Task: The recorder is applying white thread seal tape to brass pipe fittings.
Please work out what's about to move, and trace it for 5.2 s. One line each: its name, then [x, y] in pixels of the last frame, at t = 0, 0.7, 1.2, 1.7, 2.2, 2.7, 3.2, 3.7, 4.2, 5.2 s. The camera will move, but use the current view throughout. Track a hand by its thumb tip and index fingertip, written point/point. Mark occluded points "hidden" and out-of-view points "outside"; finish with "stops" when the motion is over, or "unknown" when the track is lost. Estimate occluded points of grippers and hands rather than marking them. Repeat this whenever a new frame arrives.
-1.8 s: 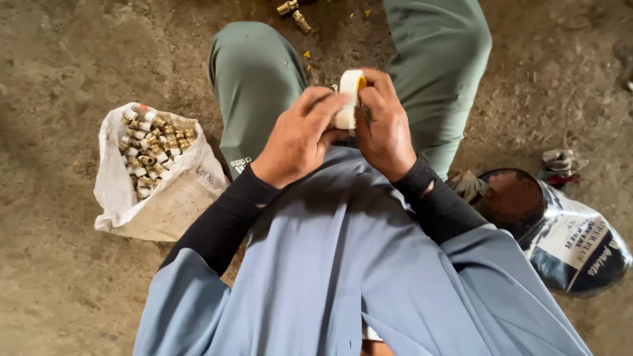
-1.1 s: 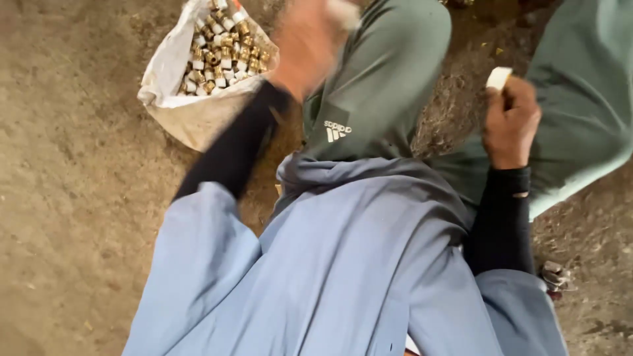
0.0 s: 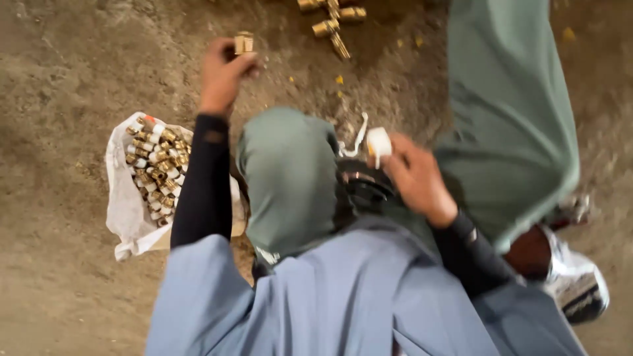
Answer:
white thread seal tape roll: [378, 143] [425, 237] [452, 257] [393, 280] [437, 301] [399, 234] [425, 192] [383, 157] [367, 152] [419, 274]
brass pipe fitting: [243, 44] [398, 282] [405, 285] [399, 277] [394, 268] [391, 275] [407, 294] hidden hidden [215, 117]
left hand: [245, 49]/[238, 38] [404, 299]/[421, 270] [414, 306]/[421, 293] [407, 283]/[407, 281] [404, 280]/[401, 277] [397, 276]/[396, 274] [401, 304]/[423, 321] [175, 172]/[170, 165] outside/[214, 1] [413, 267]/[412, 246]
right hand: [383, 154]/[375, 148] [432, 254]/[408, 229] [456, 287]/[430, 258] [421, 289]/[405, 265] [440, 313]/[419, 281] [412, 255]/[409, 238] [422, 206]/[427, 207] [382, 165]/[388, 156] [365, 163]/[369, 152] [417, 282]/[413, 269]

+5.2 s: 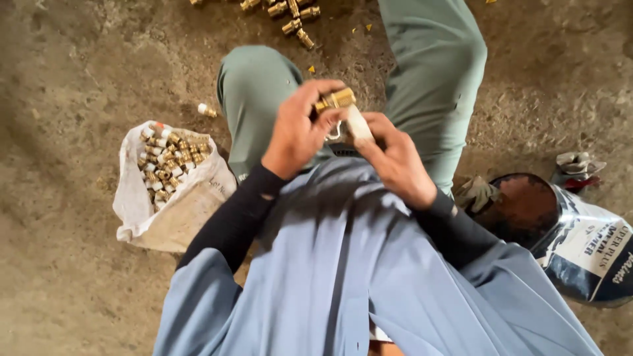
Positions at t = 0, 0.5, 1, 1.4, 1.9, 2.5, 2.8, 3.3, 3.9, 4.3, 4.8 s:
white thread seal tape roll: [360, 133] [380, 139] [352, 100] [349, 98] [346, 97] [353, 73] [349, 80] [332, 78] [321, 87] [323, 78] [330, 55]
brass pipe fitting: [335, 100] [339, 121] [345, 136] [333, 126] [336, 131] [241, 62] hidden hidden hidden hidden hidden
brass pipe fitting: [292, 26] [292, 26] [292, 26] [292, 26] [292, 26] [292, 26] [292, 26] [292, 26] [265, 28] [245, 30] [215, 33]
left hand: [344, 108]/[338, 87] [351, 129]/[338, 114] [343, 130]/[332, 120] [334, 118]/[320, 108] [346, 140]/[331, 111] [236, 103]/[236, 94] [192, 170]/[183, 169] [212, 105]/[210, 104] [211, 109]/[198, 109] [291, 27]/[297, 14] [198, 12]/[218, 25]
right hand: [360, 141]/[355, 130] [373, 143]/[360, 122] [377, 139]/[369, 136] [360, 140]/[353, 129] [344, 120]/[341, 111] [357, 83]/[357, 74] [348, 85]/[351, 81] [329, 84]/[333, 81] [324, 90]/[326, 83] [323, 86]/[327, 78] [336, 60]/[326, 62]

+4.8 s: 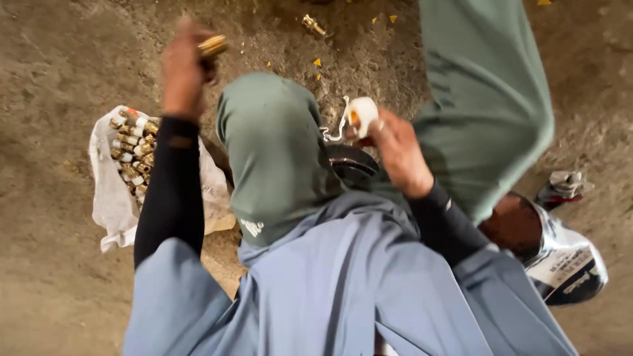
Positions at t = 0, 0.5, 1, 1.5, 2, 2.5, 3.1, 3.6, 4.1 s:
white thread seal tape roll: [361, 115] [379, 194] [413, 206] [372, 258] [381, 223] [378, 193] [400, 147] [338, 138] [337, 130]
brass pipe fitting: [211, 46] [375, 303] [400, 306] [369, 292] [380, 305] [375, 298] [368, 328] hidden hidden
left hand: [189, 26]/[214, 37] [376, 267]/[380, 230] [389, 269]/[394, 253] [367, 240]/[362, 233] [370, 251]/[366, 246] [373, 251]/[362, 236] [333, 257]/[331, 254] [178, 130]/[168, 121] unknown
right hand: [368, 125]/[355, 119] [373, 217]/[374, 206] [414, 255]/[400, 232] [384, 263]/[370, 248] [404, 245]/[376, 229] [371, 226]/[368, 212] [395, 159]/[404, 152] [340, 146]/[342, 135] [337, 139]/[340, 132]

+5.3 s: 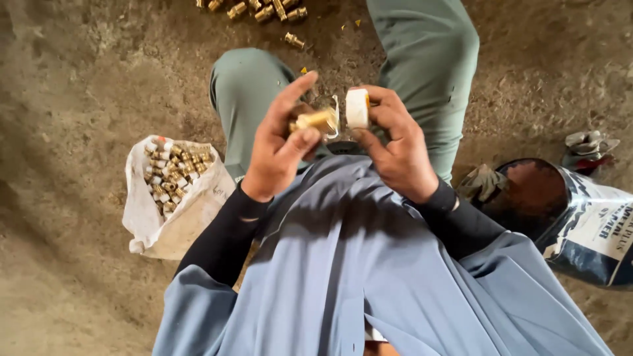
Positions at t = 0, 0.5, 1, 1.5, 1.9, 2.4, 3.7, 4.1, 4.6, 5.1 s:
white thread seal tape roll: [357, 108] [367, 129] [332, 116] [346, 143] [344, 127] [333, 98] [326, 51] [318, 50] [341, 96] [342, 149]
brass pipe fitting: [314, 122] [329, 139] [332, 150] [309, 111] [311, 123] [323, 127] hidden hidden hidden hidden
brass pipe fitting: [294, 41] [294, 41] [294, 41] [294, 41] [294, 41] [294, 41] [293, 44] [175, 27] [332, 119] [319, 118]
left hand: [322, 130]/[321, 95] [339, 148]/[331, 120] [332, 141]/[322, 129] [317, 116]/[307, 110] [313, 120]/[301, 112] [329, 138]/[328, 113] [293, 58]/[289, 57] [167, 34]/[184, 25] [336, 127]/[336, 100] [336, 136]/[328, 115]
right hand: [354, 132]/[350, 119] [369, 139]/[349, 129] [359, 137]/[339, 129] [341, 149]/[329, 144] [345, 141]/[331, 133] [342, 112]/[338, 102] [328, 58]/[328, 52] [324, 53]/[313, 56] [344, 128]/[341, 114] [358, 148]/[346, 139]

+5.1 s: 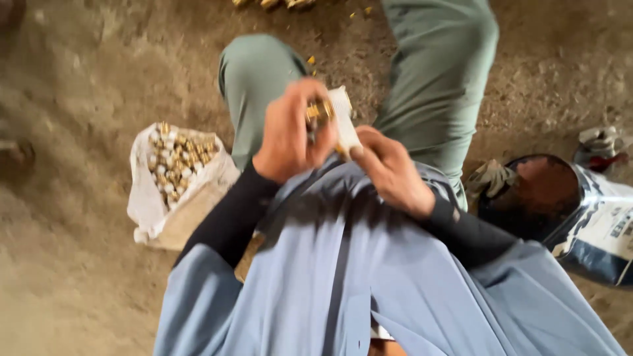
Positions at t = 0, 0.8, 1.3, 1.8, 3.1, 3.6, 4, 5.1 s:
white thread seal tape roll: [347, 141] [360, 116] [339, 101] [355, 57] [319, 61] [321, 73] [322, 59] hidden
brass pipe fitting: [324, 109] [327, 129] [325, 128] [361, 172] hidden hidden hidden hidden
brass pipe fitting: hidden hidden hidden hidden hidden hidden [196, 43] [347, 122]
left hand: [341, 128]/[334, 106] [334, 118]/[325, 111] [330, 123]/[320, 113] [355, 163]/[364, 146] [260, 15]/[256, 21] [258, 70]/[255, 58] [193, 43]/[193, 36] [358, 136]/[344, 109]
right hand: [365, 141]/[352, 132] [365, 129]/[346, 121] [357, 114]/[335, 112] [357, 81]/[359, 75] [321, 66]/[321, 62] [322, 76]/[324, 71] [331, 59]/[323, 67] [371, 128]/[366, 123]

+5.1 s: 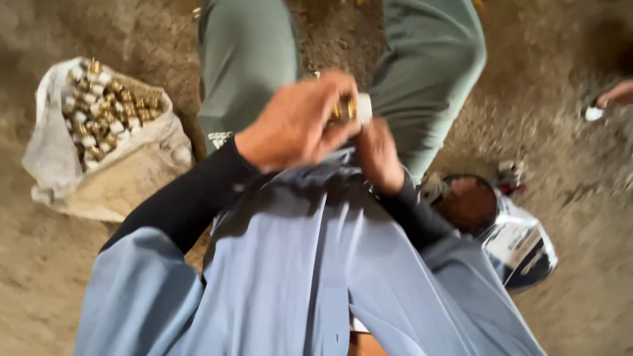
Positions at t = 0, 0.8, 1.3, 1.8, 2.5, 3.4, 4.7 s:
white thread seal tape roll: hidden [377, 113] [341, 77] [357, 52] [350, 40] [323, 48] [335, 137]
brass pipe fitting: [349, 109] [331, 93] [334, 107] [348, 79] hidden hidden hidden
brass pipe fitting: hidden hidden hidden hidden [186, 7] [168, 19] [334, 106]
left hand: [356, 126]/[351, 94] [338, 81]/[322, 69] [344, 107]/[328, 87] [338, 88]/[350, 67] unknown
right hand: [359, 121]/[353, 115] [373, 115]/[358, 91] [364, 100]/[345, 93] [359, 69]/[356, 57] [351, 44]/[353, 48] [334, 48]/[321, 58] [359, 139]/[342, 133]

